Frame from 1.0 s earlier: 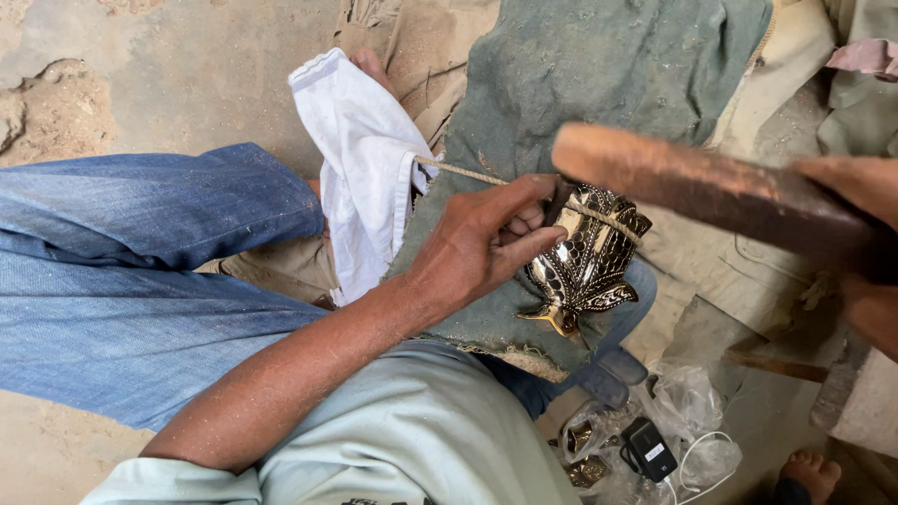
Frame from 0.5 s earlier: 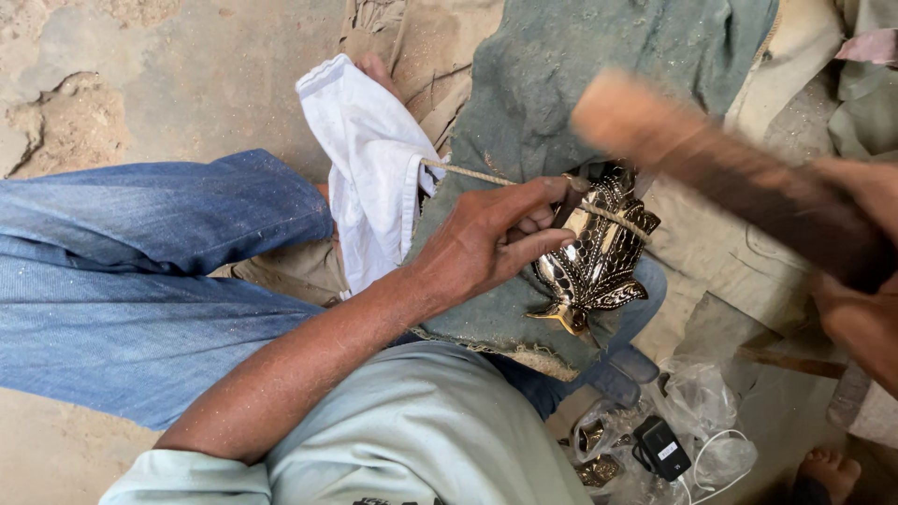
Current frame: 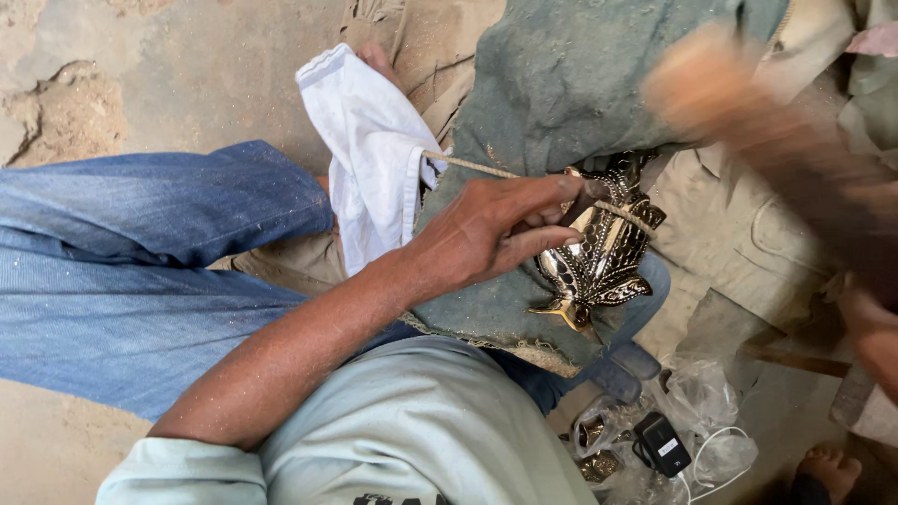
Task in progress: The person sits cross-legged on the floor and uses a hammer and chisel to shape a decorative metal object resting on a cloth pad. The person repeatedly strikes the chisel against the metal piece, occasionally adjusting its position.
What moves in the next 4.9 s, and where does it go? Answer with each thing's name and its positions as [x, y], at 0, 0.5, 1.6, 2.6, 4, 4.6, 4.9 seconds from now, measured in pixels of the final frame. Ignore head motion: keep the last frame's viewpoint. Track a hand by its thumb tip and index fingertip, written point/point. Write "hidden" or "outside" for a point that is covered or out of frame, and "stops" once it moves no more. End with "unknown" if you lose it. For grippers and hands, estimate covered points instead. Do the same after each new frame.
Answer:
wooden mallet stick: [800, 168] [763, 240] [858, 229] [882, 355] [811, 393] [766, 448] [698, 419]
dark metal chisel: [579, 205] [580, 209] [585, 217] [567, 176] [640, 255] [640, 318] [633, 318]
left hand: [575, 241]/[585, 181] [568, 244]/[584, 187] [569, 250]/[598, 194] [567, 222]/[568, 171] [612, 284]/[656, 239] [595, 328]/[668, 319] [592, 326]/[663, 317]
right hand: [828, 295]/[842, 286] [836, 311]/[850, 310] [847, 327]/[859, 337] [853, 297]/[857, 289] [766, 387]/[813, 356] [648, 453]/[688, 449] [659, 466]/[692, 460]

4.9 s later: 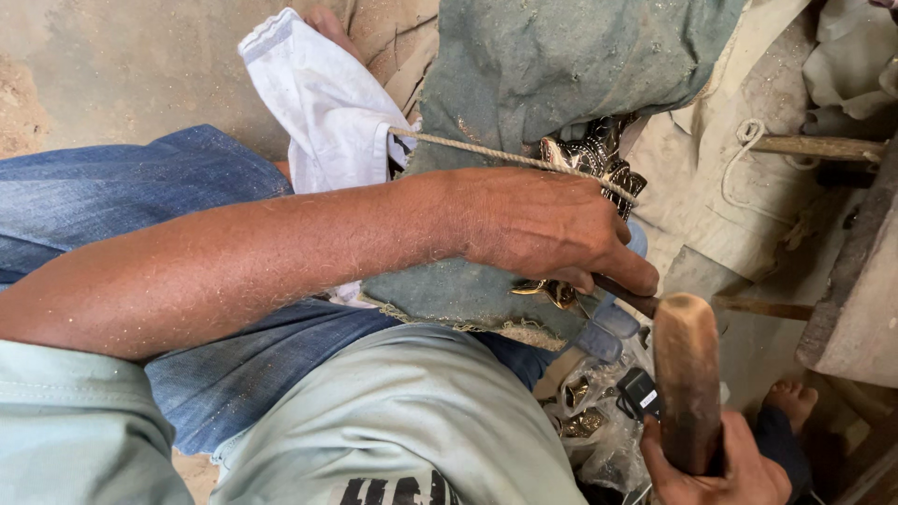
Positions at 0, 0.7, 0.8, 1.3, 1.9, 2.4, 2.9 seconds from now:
wooden mallet stick: [688, 382] [810, 449] [728, 376] [695, 371] [757, 376] [749, 369] [747, 369]
left hand: [586, 305]/[656, 289] [587, 302]/[659, 284] [590, 301]/[656, 283] [591, 300]/[657, 278] [590, 300]/[649, 275] stops
right hand: [654, 429]/[685, 421] [681, 426]/[703, 426] [679, 425]/[712, 420] [678, 426]/[705, 422] [685, 421]/[723, 412] [692, 414]/[747, 402] [674, 414]/[708, 405]

